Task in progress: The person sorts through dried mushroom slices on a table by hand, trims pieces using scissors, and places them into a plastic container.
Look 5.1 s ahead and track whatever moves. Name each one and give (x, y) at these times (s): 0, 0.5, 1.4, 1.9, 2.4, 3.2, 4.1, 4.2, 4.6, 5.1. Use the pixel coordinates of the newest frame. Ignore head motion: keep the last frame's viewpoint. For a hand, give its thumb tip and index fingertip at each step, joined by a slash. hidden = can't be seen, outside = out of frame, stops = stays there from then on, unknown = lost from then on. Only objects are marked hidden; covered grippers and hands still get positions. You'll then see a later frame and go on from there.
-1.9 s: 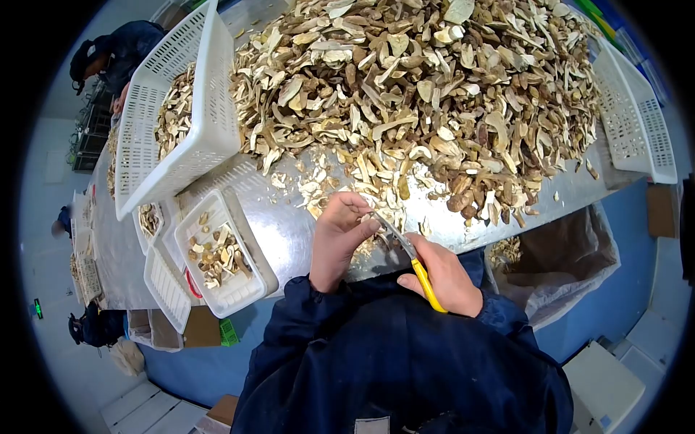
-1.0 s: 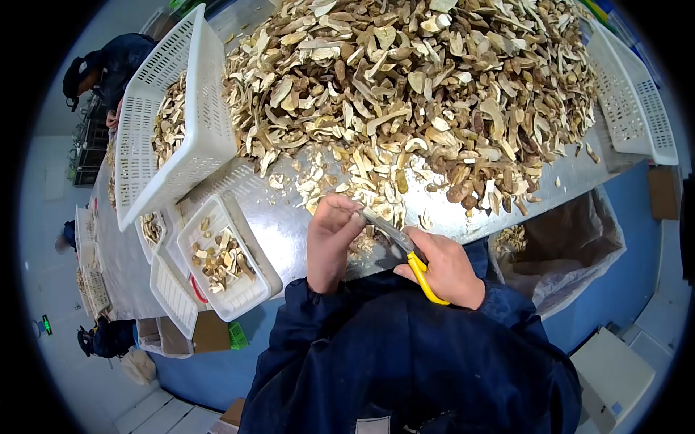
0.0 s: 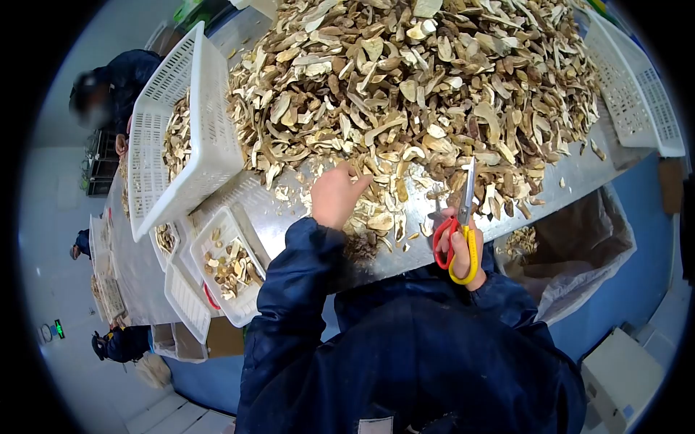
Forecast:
handful of dried mushroom slices: (354, 178) (364, 179) (343, 164) (324, 180) (374, 190) hidden (337, 187) (351, 183) (322, 184) hidden
left hand: (365, 175)/(350, 176) (363, 186)/(369, 171) (358, 168)/(359, 165) (342, 183)/(346, 179) (375, 194)/(377, 186) (403, 191)/(407, 185) (350, 188)/(346, 180) (360, 186)/(353, 177) (333, 185)/(332, 182) (326, 185)/(322, 185)

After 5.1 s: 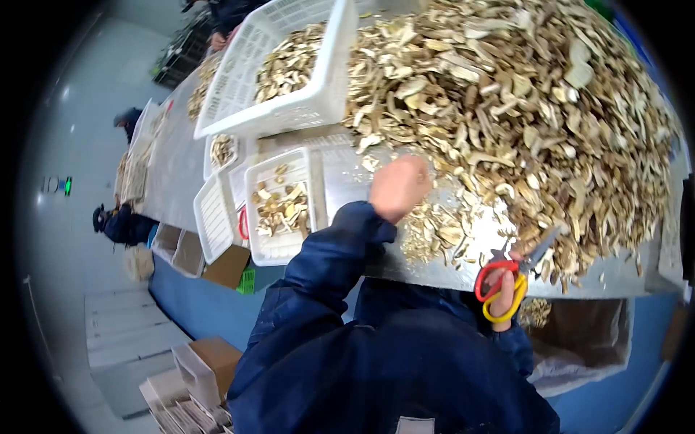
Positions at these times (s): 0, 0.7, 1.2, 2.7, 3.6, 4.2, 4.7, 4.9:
handful of dried mushroom slices: hidden hidden (407, 176) (448, 199) (458, 193) (481, 210) (496, 215) (490, 208)
left hand: (423, 178)/(419, 175) (425, 170)/(430, 160) (414, 175)/(417, 170) (456, 183)/(467, 184) (473, 183)/(476, 189) (491, 203)/(492, 204) (494, 218)/(497, 206) (497, 221)/(491, 211)

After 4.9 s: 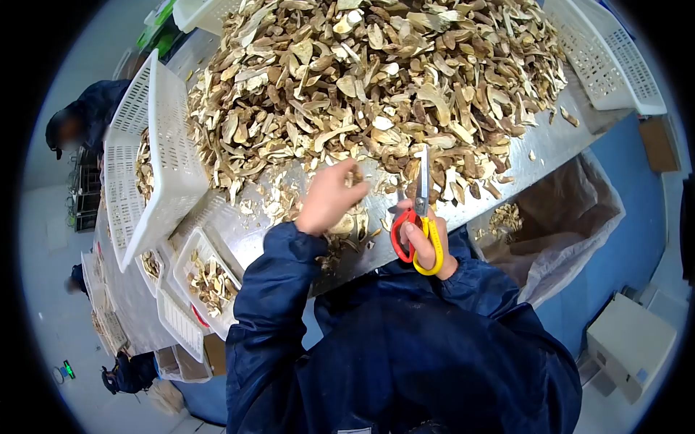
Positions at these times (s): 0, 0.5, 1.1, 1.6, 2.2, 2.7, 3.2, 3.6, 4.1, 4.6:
scissors with red and yellow handles: (420, 212) (422, 213) (423, 211) (423, 211) (421, 213) (420, 211) (420, 211) (419, 211) (384, 245) (383, 241)
handful of dried mushroom slices: (353, 178) (244, 209) hidden hidden hidden hidden hidden hidden hidden hidden
handful of dried mushroom slices: hidden hidden hidden hidden (315, 163) (311, 189) (311, 153) (304, 165) (316, 204) (315, 222)
left hand: (367, 184)/(358, 179) (254, 208)/(249, 204) (274, 223)/(261, 204) (359, 217)/(361, 186) (327, 171)/(329, 160) (298, 189)/(313, 158) (318, 155)/(317, 146) (313, 161)/(315, 155) (337, 198)/(334, 195) (326, 208)/(326, 209)
right hand: (408, 226)/(402, 207) (407, 225)/(403, 204) (407, 222)/(401, 204) (408, 223)/(402, 203) (407, 223)/(401, 204) (406, 222)/(400, 204) (406, 223)/(400, 203) (405, 223)/(399, 205) (366, 276)/(375, 232) (375, 260)/(374, 239)

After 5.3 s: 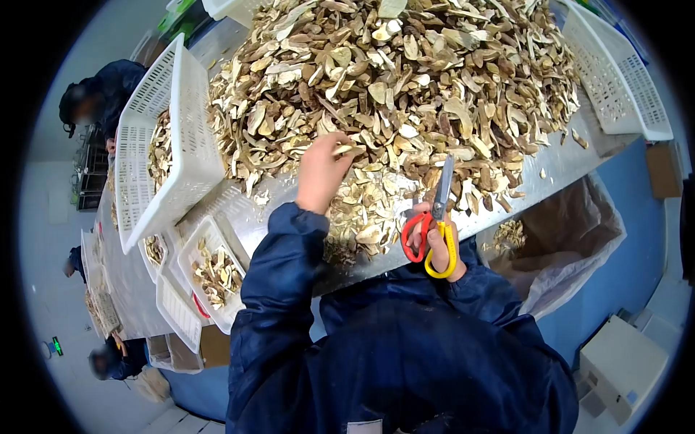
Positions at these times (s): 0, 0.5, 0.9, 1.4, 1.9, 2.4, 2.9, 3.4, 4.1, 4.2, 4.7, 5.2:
scissors with red and yellow handles: (438, 217) (437, 216) (437, 217) (414, 229) (395, 250) (379, 252) (434, 213) (448, 210) stops
handful of dried mushroom slices: (346, 150) (315, 177) (334, 167) (339, 205) (338, 219) (321, 227) (214, 276) hidden hidden hidden hidden hidden
handful of dried mushroom slices: hidden hidden hidden hidden hidden hidden hidden hidden (339, 162) (355, 158) (320, 159) (346, 173)
left hand: (350, 151)/(345, 135) (309, 153)/(318, 152) (349, 164)/(333, 167) (335, 186)/(341, 173) (350, 216)/(344, 207) (332, 225)/(330, 219) (202, 274)/(208, 271) (317, 187)/(320, 175) (350, 165)/(351, 163) (358, 164)/(356, 158) (332, 159)/(334, 156) (363, 174)/(361, 174)
right hand: (431, 232)/(416, 209) (428, 231)/(415, 208) (423, 228)/(416, 208) (398, 249)/(405, 226) (379, 270)/(393, 232) (367, 270)/(378, 250) (423, 229)/(416, 193) (433, 217)/(429, 196) stops

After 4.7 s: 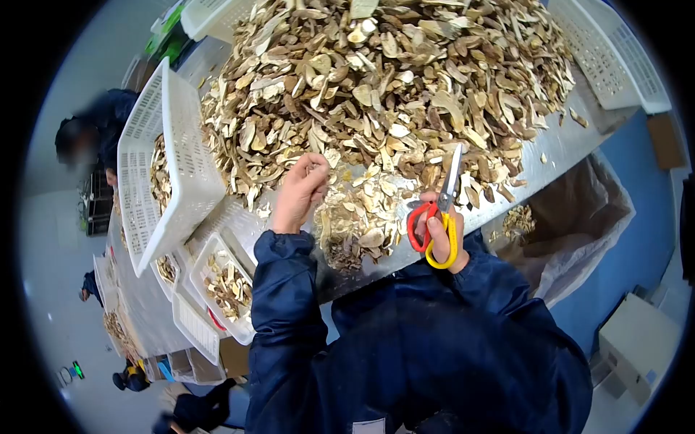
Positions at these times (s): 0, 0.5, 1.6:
handful of dried mushroom slices: (313, 169) (341, 179) (315, 204)
left hand: (324, 168)/(327, 164) (357, 180)/(356, 179) (288, 185)/(315, 173)

